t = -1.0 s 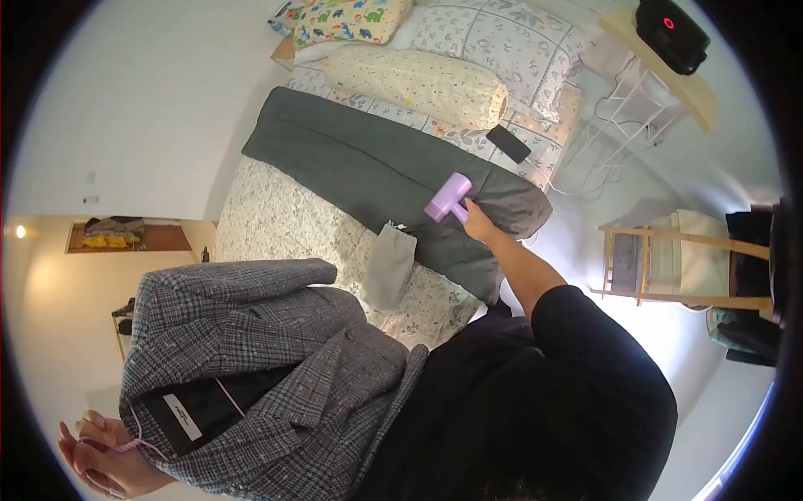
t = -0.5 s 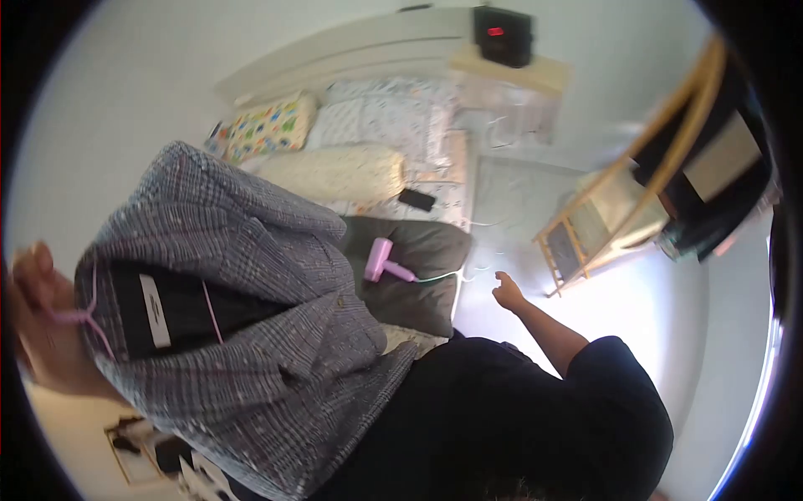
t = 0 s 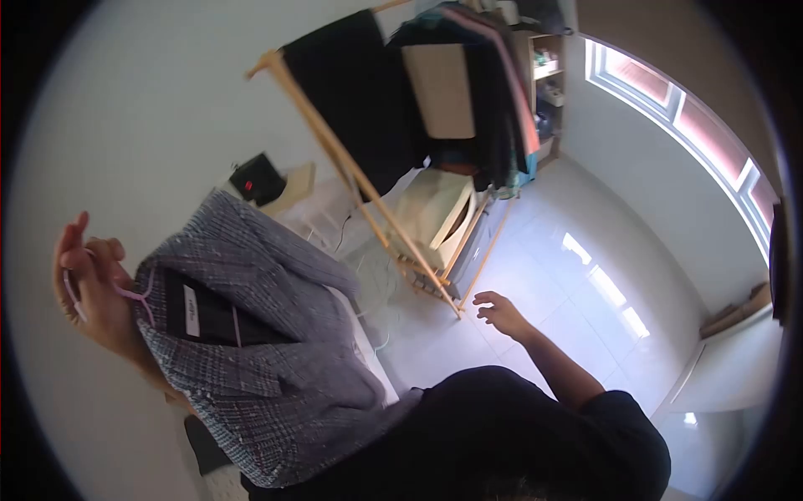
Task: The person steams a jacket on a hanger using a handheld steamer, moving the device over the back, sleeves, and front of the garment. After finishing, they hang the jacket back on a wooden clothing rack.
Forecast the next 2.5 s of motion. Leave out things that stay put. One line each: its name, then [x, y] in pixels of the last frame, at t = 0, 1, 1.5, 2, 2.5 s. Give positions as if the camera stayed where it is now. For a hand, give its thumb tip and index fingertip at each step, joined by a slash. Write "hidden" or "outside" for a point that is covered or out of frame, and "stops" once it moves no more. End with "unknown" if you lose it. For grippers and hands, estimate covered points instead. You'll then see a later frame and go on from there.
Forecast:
gray plaid jacket on pink hanger: [263, 344] [516, 157] [603, 41] [529, 4] [448, 4]
left hand: [70, 253]/[75, 220] [550, 66]/[558, 57] outside outside outside
right hand: [481, 311]/[476, 299] [594, 190]/[586, 178] [599, 32]/[586, 32] outside outside

